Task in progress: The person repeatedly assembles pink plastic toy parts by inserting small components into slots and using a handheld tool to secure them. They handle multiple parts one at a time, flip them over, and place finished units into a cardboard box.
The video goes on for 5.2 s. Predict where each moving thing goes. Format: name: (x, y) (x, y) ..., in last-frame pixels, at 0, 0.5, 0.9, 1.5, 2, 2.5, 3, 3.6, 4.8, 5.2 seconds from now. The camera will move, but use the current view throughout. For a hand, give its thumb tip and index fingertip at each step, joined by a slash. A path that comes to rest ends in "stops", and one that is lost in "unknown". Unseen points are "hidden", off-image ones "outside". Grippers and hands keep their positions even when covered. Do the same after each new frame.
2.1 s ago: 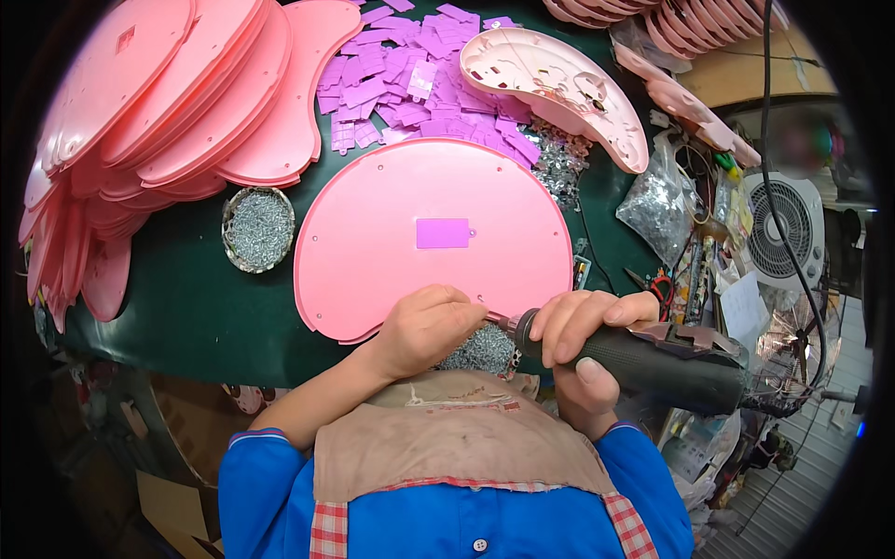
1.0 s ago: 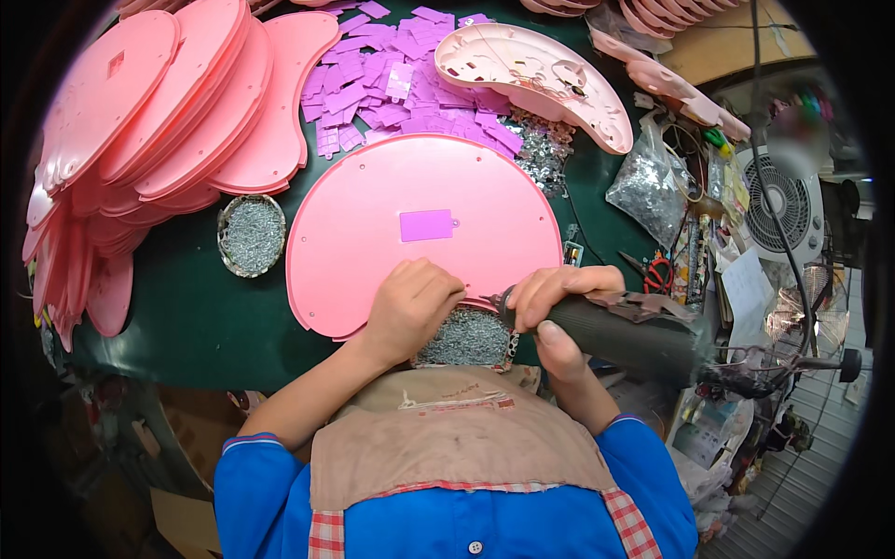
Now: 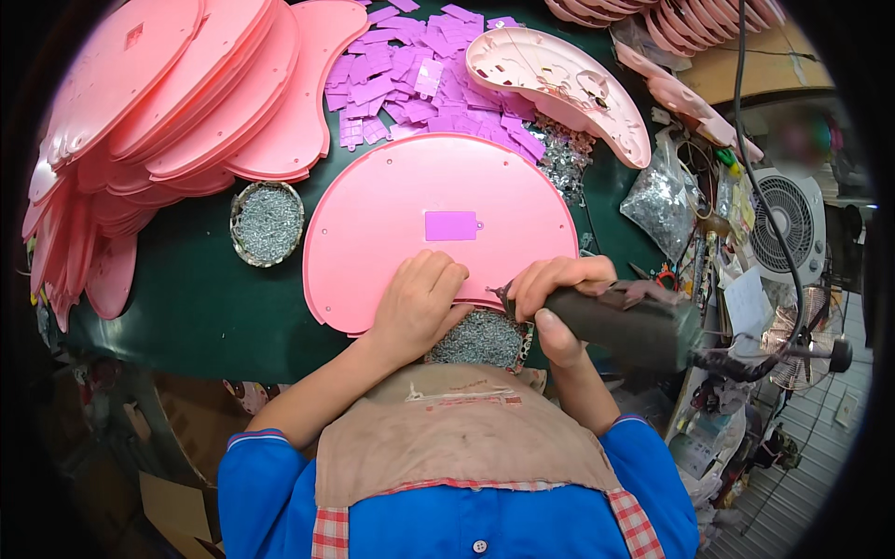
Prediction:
electric screwdriver: (613, 320) (595, 345) (638, 374) (637, 172) (681, 167) (728, 241) (734, 248) (719, 311) (726, 179) (726, 179)
pale pink toy shell with wiring: (565, 82) (565, 82) (565, 82) (565, 82) (565, 82) (565, 82) (565, 82) (565, 82) (565, 82) (543, 85)
left hand: (464, 310)/(462, 279) (471, 323)/(474, 300) (479, 322)/(469, 315) (477, 348)/(478, 337) (483, 317)/(485, 307) (545, 258)/(542, 245) (547, 275)/(546, 262) (554, 288)/(568, 242) (126, 364)/(110, 373) (145, 50)/(105, 50)
right hand: (534, 314)/(556, 282) (550, 353)/(588, 298) (568, 367)/(610, 310) (549, 159)/(593, 128) (635, 262)/(665, 221) (632, 266)/(672, 245) (672, 293)/(701, 254) (616, 328)/(652, 304) (661, 187)/(690, 167) (606, 166)/(606, 157)

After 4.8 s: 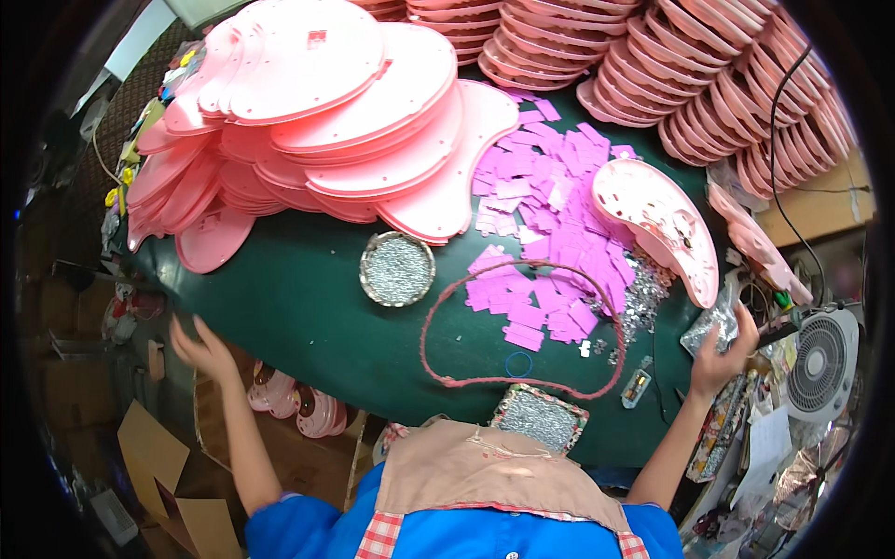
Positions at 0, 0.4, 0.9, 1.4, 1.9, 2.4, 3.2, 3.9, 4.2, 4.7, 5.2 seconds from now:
pale pink toy shell with wiring: (660, 221) (644, 219) (520, 315) (562, 321) stops
pink back cover panel: (308, 56) (307, 64) (287, 52) (436, 270) (459, 280) (464, 273) (479, 271) (468, 273) (452, 293) (490, 272) (474, 275)
left hand: (195, 318)/(173, 316) (314, 57)/(272, 31) (270, 19)/(257, 9) (387, 335)/(400, 325) (430, 333)/(439, 283) (434, 329)/(445, 283) (454, 356)/(466, 297) (431, 342)/(473, 302) (398, 263)/(460, 266) (465, 347)/(479, 293) (444, 318)/(461, 283)
right hand: (717, 322)/(743, 307) (677, 298)/(680, 291) (548, 374)/(554, 356) (561, 322)/(559, 312) (526, 321)/(526, 322) (491, 323)/(488, 322) (503, 325)/(499, 332) (486, 349)/(494, 349) (466, 362)/(475, 354) (497, 327)/(497, 338) (500, 342)/(497, 330)

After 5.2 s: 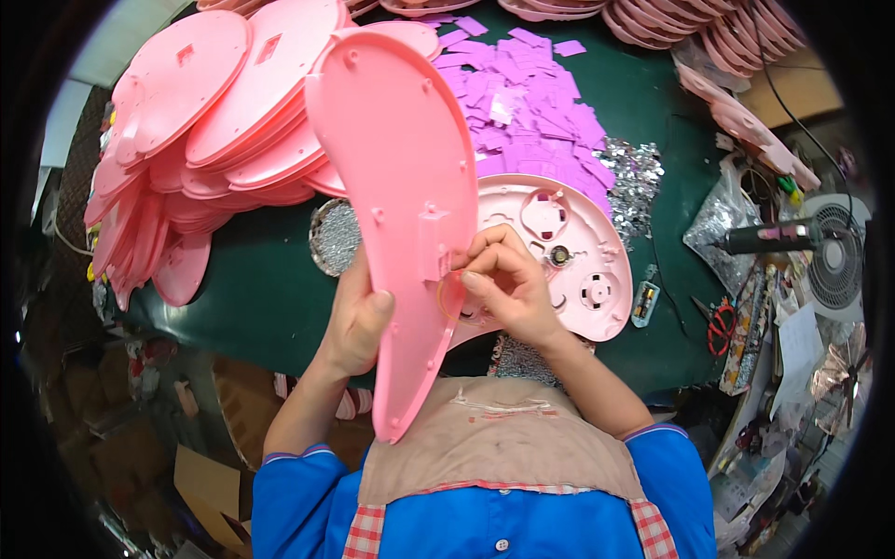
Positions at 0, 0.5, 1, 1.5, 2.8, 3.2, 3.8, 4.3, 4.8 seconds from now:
pink back cover panel: (408, 224) (371, 248) (463, 261) (474, 228) (485, 226) (502, 186) (502, 186) (508, 187) (504, 241)
small battery test pack: (645, 303) (645, 303) (645, 303) (645, 303) (645, 303) (659, 256) (535, 178) hidden hidden
small metal battery contact: hidden hidden (647, 232) (547, 259) hidden hidden hidden hidden hidden
left hand: (373, 284)/(403, 235) (367, 287)/(375, 241) (412, 286)/(433, 265) (477, 308)/(494, 278) (474, 307)/(511, 273) (471, 287)/(503, 286) (471, 300)/(484, 311) (423, 181)/(378, 138) (441, 188)/(410, 167)
right hand: (466, 288)/(461, 275) (640, 243)/(643, 230) (652, 237)/(653, 234) (568, 271)/(559, 257) (566, 303)/(568, 275) (645, 270)/(662, 253) (541, 199)/(535, 177) (620, 233)/(638, 214) (581, 202)/(597, 211)

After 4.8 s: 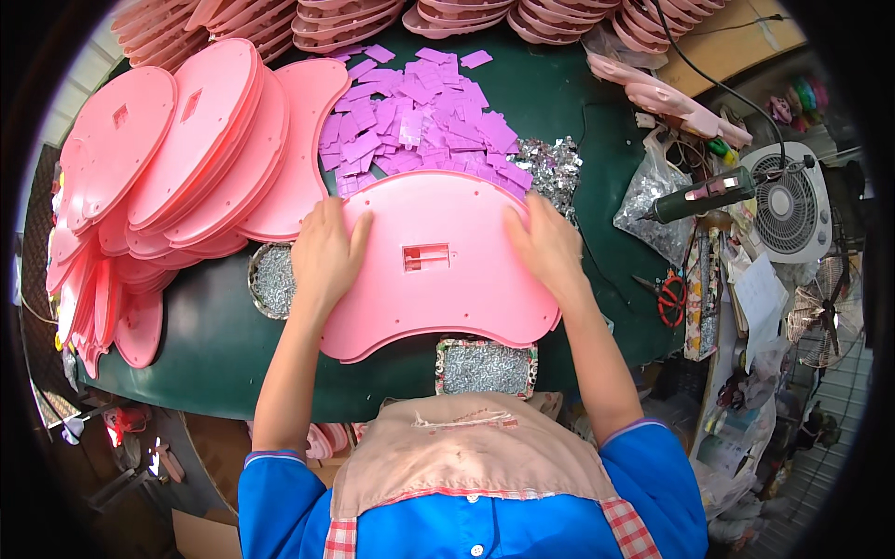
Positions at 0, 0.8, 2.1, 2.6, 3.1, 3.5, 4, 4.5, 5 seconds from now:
electric screwdriver: (702, 194) (702, 194) (702, 194) (702, 194) (702, 194) (696, 181) (686, 285) (574, 370) (534, 299)
left hand: (364, 218)/(333, 202) (393, 209)/(373, 186) (433, 313)/(416, 251) (413, 298)/(398, 252) (330, 248)/(320, 265) (458, 368)/(459, 355) (486, 376)/(488, 365) (480, 363)/(481, 349) (472, 345)/(463, 336)
right hand: (502, 208)/(522, 214) (530, 257)/(546, 264) (458, 259)/(464, 248) (463, 305)/(474, 251) (450, 314)/(457, 257) (678, 200)/(702, 183) (673, 358)/(674, 276) (552, 406)/(596, 349) (514, 289)/(560, 240)

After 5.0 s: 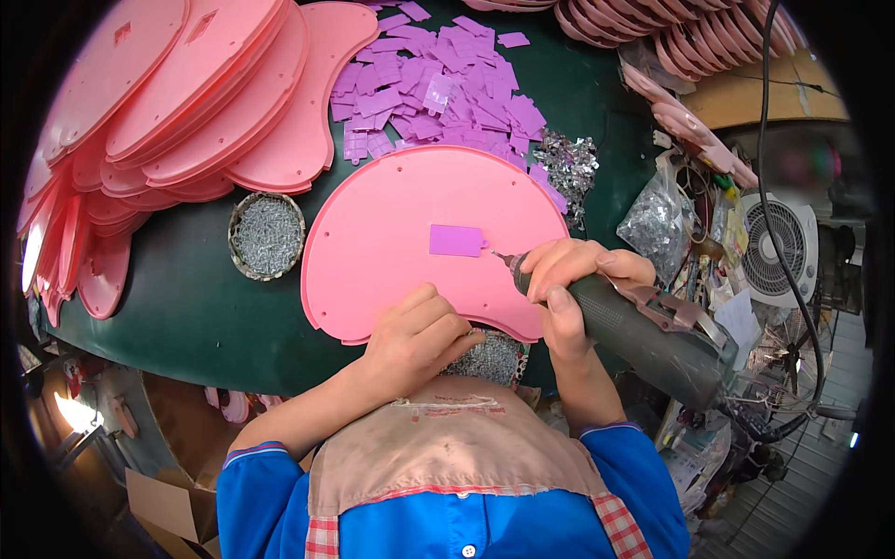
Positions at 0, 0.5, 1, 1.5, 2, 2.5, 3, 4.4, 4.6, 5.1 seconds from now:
electric screwdriver: (629, 324) (632, 287) (634, 328) (633, 290) (584, 257) (456, 252) (477, 252) (548, 199) (537, 166) (578, 240)
left hand: (470, 335)/(465, 326) (468, 278)/(466, 267) (474, 285)/(470, 276) (470, 287)/(465, 273) (449, 334)/(444, 320) (462, 375)/(463, 367) (341, 290)/(326, 283) (281, 249)/(259, 229) (270, 234)/(261, 231) (365, 273)/(355, 266)
right hand: (543, 289)/(607, 251) (555, 260)/(611, 217) (549, 303)/(612, 258) (552, 269)/(600, 224) (452, 228)/(515, 156) (317, 262)/(315, 196) (339, 301)/(358, 203) (404, 186)/(444, 128) (413, 152)/(460, 106) (444, 238)/(513, 154)

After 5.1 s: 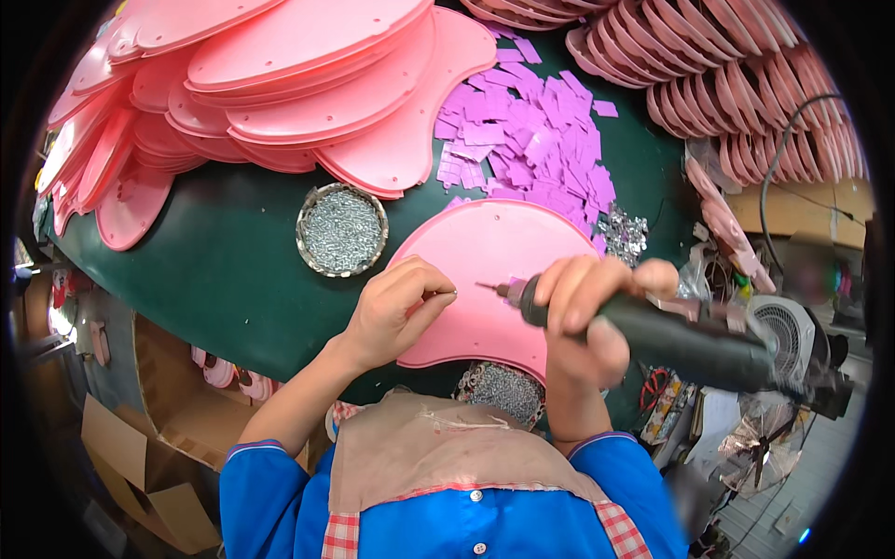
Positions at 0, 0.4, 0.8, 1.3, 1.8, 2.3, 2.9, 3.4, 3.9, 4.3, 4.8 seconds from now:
electric screwdriver: (654, 333) (655, 407) (578, 419) (583, 405) (589, 446) (576, 454) (637, 431) (639, 429) (628, 476) (656, 468) (665, 450)
left hand: (446, 302)/(443, 294) (458, 328)/(457, 325) (461, 353)/(456, 348) (478, 352)/(468, 351) (469, 390)/(466, 386) (414, 399)/(384, 380) (365, 347)/(341, 346) (392, 382)/(380, 385) (496, 411)/(501, 405) (517, 399)/(526, 392) (533, 379)/(542, 372)
right hand: (587, 317)/(649, 267) (591, 405)/(652, 346) (502, 385)/(521, 377) (506, 384)/(523, 374) (532, 446)/(575, 403) (514, 438)/(554, 411) (583, 403)/(601, 390) (590, 404)/(639, 377) (565, 475)/(615, 448) (593, 464)/(649, 433) (608, 433)/(665, 402)

